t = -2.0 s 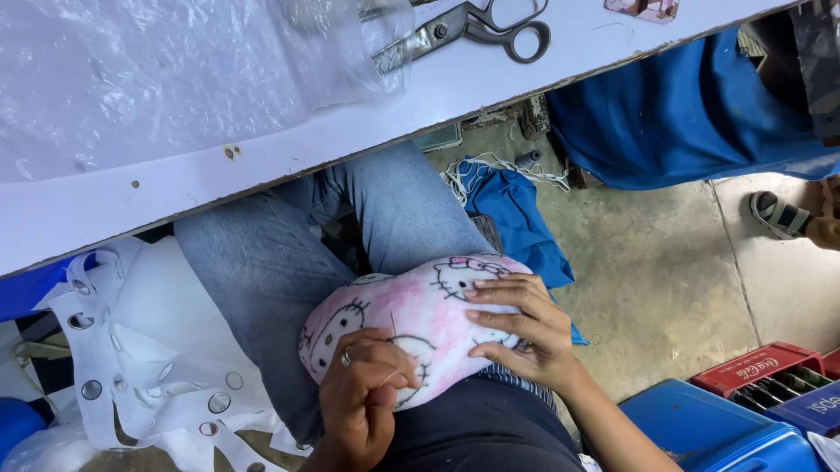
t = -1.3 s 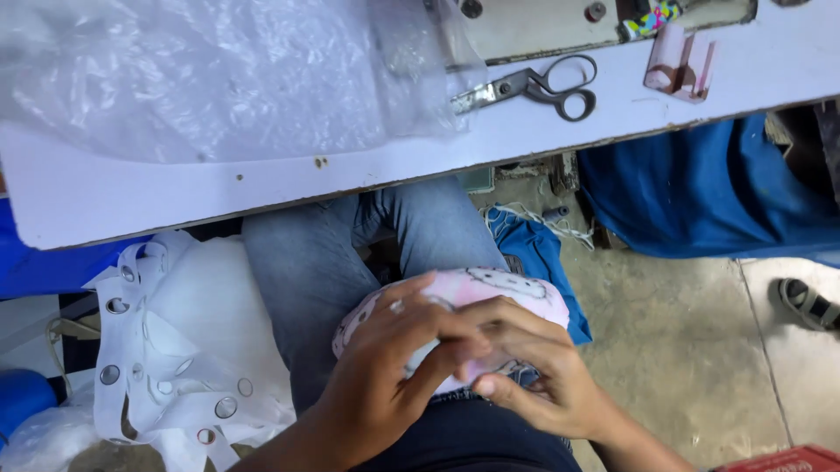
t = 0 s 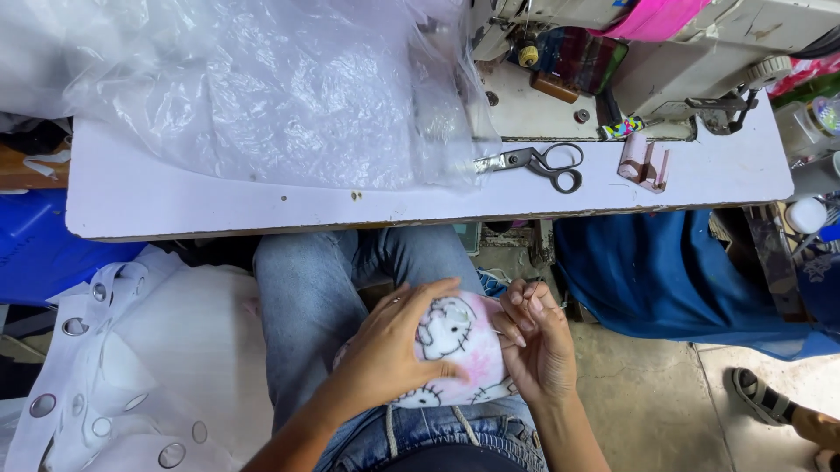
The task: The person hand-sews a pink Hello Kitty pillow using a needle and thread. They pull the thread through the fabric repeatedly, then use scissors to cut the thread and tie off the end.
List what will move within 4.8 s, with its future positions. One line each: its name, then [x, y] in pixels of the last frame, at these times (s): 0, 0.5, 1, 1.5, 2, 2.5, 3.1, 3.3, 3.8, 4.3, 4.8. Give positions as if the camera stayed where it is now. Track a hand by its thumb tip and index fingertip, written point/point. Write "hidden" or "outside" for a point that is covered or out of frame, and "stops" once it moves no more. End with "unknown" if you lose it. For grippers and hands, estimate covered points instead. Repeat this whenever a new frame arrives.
sewing needle with thread: [514, 313] [505, 360] [490, 396] [493, 387] [489, 389] [483, 386] [475, 384] [470, 382] [474, 384] [475, 381] [467, 371]
left hand: [468, 381]/[457, 282] [449, 386]/[449, 381] [455, 412]/[437, 409] [454, 406]/[466, 399] [452, 396]/[450, 391] [452, 398]/[449, 396] [452, 399]/[450, 374] [449, 397]/[448, 376] [439, 385]/[445, 378] [449, 387]/[456, 381] [457, 371]/[456, 362]
right hand: [528, 302]/[532, 303] [523, 362]/[528, 373] [508, 396]/[526, 402] [514, 385]/[528, 394] [506, 388]/[523, 395] [501, 387]/[516, 394] [490, 390]/[488, 386] [488, 382]/[481, 385] [491, 382]/[481, 386] [489, 376]/[482, 384] [482, 359]/[473, 365]

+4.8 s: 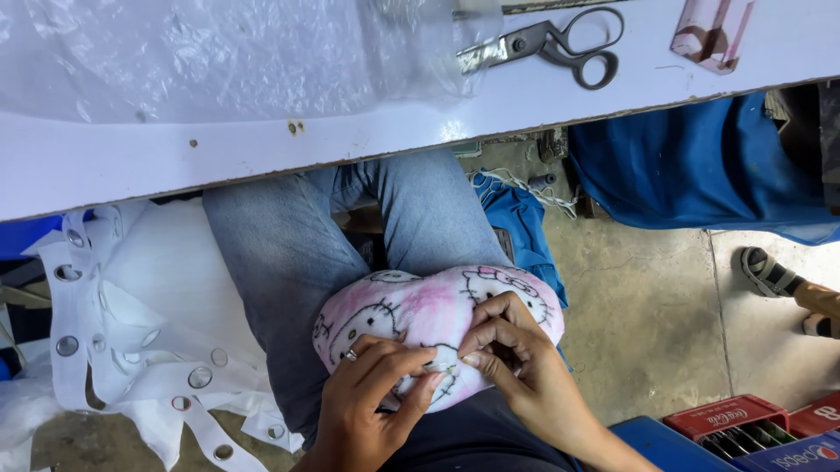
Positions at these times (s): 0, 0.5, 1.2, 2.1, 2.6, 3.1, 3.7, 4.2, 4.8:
pink Hello Kitty heart pillow: [437, 328] [463, 332] [446, 351] [454, 336] [447, 333] [443, 328] [442, 329] [443, 328] [434, 324]
sewing needle with thread: [449, 364] [405, 363] [465, 314] [507, 304] [465, 335] [457, 328] [453, 325] [450, 322] [436, 322]
left hand: [436, 373]/[434, 359] [378, 348]/[380, 362] [471, 344]/[458, 302] [423, 315]/[431, 289] [419, 335]/[418, 325] [415, 330]/[414, 320] [414, 329]/[413, 317] [411, 316]/[411, 305] [415, 308]/[405, 294]
right hand: [468, 350]/[458, 355] [490, 359]/[479, 326] [476, 345]/[439, 339] [538, 303]/[525, 307] [485, 338]/[492, 340] [474, 330]/[485, 334] [470, 329]/[481, 330] [472, 321]/[459, 316] [453, 320]/[451, 322]

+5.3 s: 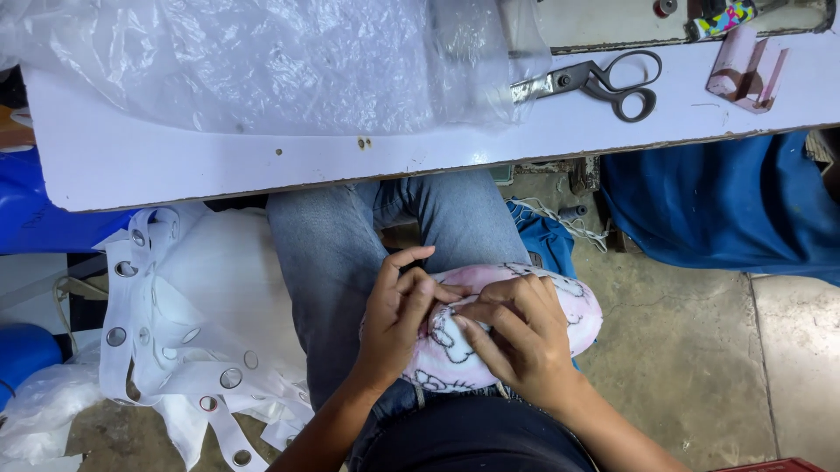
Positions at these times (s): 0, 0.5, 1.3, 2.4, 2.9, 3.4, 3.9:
sewing needle with thread: [446, 309] [515, 316] [511, 366] [481, 374] [475, 368] stops
left hand: [429, 281]/[435, 252] [484, 326]/[472, 285] [464, 384]/[480, 381] [456, 392]/[448, 390] [459, 383]/[452, 390] [451, 387]/[450, 393] [456, 378]/[447, 379]
right hand: [460, 318]/[465, 309] [579, 317]/[560, 321] [525, 366]/[528, 375] [491, 379]/[512, 386] [491, 373]/[496, 378] [492, 366]/[488, 373] [485, 359]/[482, 368]

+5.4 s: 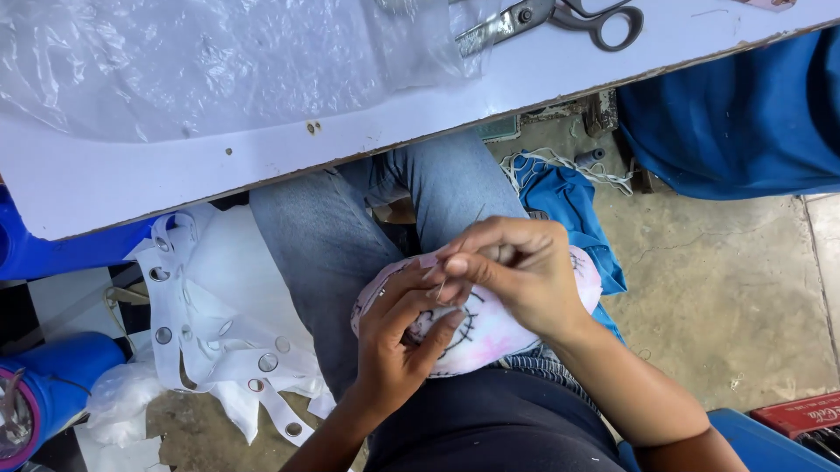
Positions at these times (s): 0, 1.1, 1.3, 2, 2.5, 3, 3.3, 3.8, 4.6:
pink Hello Kitty heart pillow: [475, 312] [439, 303] [434, 303] [429, 299] [414, 302] [409, 303] [399, 301] [407, 300] [400, 311]
sewing needle with thread: [436, 256] [459, 321] [454, 330] [456, 326] [463, 319] [461, 315] [442, 304] [442, 265] [440, 270]
left hand: [458, 312]/[451, 293] [420, 341]/[412, 321] [425, 346]/[414, 319] [406, 332]/[402, 320] [399, 305]/[405, 311] [412, 312]/[396, 311] [398, 281]/[388, 264] [306, 260]/[318, 230] [389, 256]/[389, 247]
right hand: [451, 268]/[445, 259] [477, 323]/[471, 312] [475, 340]/[467, 330] [471, 319]/[472, 315] [479, 312]/[479, 309] [474, 309]/[475, 306] [452, 316]/[454, 313] [452, 267]/[454, 264] [448, 275]/[455, 276]

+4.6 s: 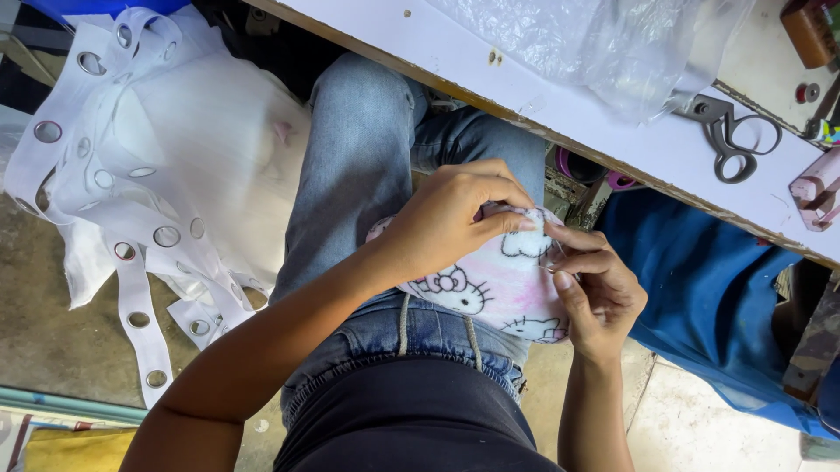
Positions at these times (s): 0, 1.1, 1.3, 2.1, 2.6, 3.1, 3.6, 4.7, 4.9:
pink Hello Kitty heart pillow: [488, 273] [508, 272] [530, 272] [566, 273] [571, 274] [568, 276] [555, 272] [533, 269] [528, 271]
sewing needle with thread: [546, 260] [580, 270] [580, 259] [569, 306] [563, 300] [548, 294] [539, 295] [607, 281] [618, 295]
left hand: [531, 220]/[535, 213] [546, 246]/[552, 207] [557, 249]/[579, 222] [539, 286]/[555, 269] [542, 286]/[546, 271] [542, 278]/[543, 269] [539, 270]/[536, 262] [522, 257]/[529, 257] [520, 258]/[527, 257]
right hand: [555, 269]/[554, 273] [593, 274]/[587, 277] [591, 279]/[589, 282] [587, 310]/[580, 317] [582, 306]/[573, 312] [566, 305]/[562, 299] [566, 303]/[552, 297] [644, 294]/[622, 294] [678, 304]/[651, 316]

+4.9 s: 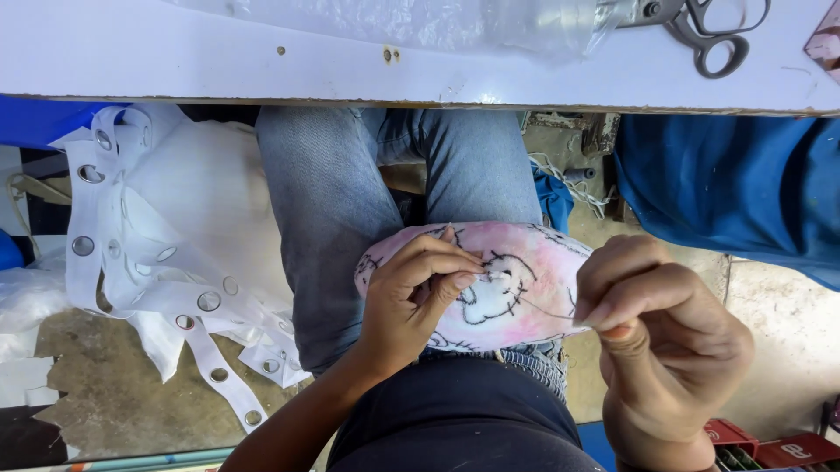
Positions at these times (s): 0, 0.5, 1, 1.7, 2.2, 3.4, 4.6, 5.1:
pink Hello Kitty heart pillow: [483, 286] [475, 304] [565, 287] [528, 291] [534, 290] [524, 288] [509, 282] [516, 279]
sewing needle with thread: [555, 315] hidden hidden [532, 344] [536, 343] [527, 350] [519, 346] [522, 336]
left hand: [469, 276]/[479, 270] [439, 346]/[442, 317] [503, 319]/[515, 297] [498, 356]/[501, 339] [490, 352]/[492, 335] [481, 354]/[490, 350] [481, 347]/[488, 345] [493, 335]/[488, 322]
right hand: [614, 318]/[602, 325] [516, 296]/[503, 297] [576, 325]/[543, 317] [559, 338]/[560, 347] [563, 345]/[572, 354] [550, 349]/[560, 357] [537, 332]/[530, 347] [541, 331]/[526, 302]

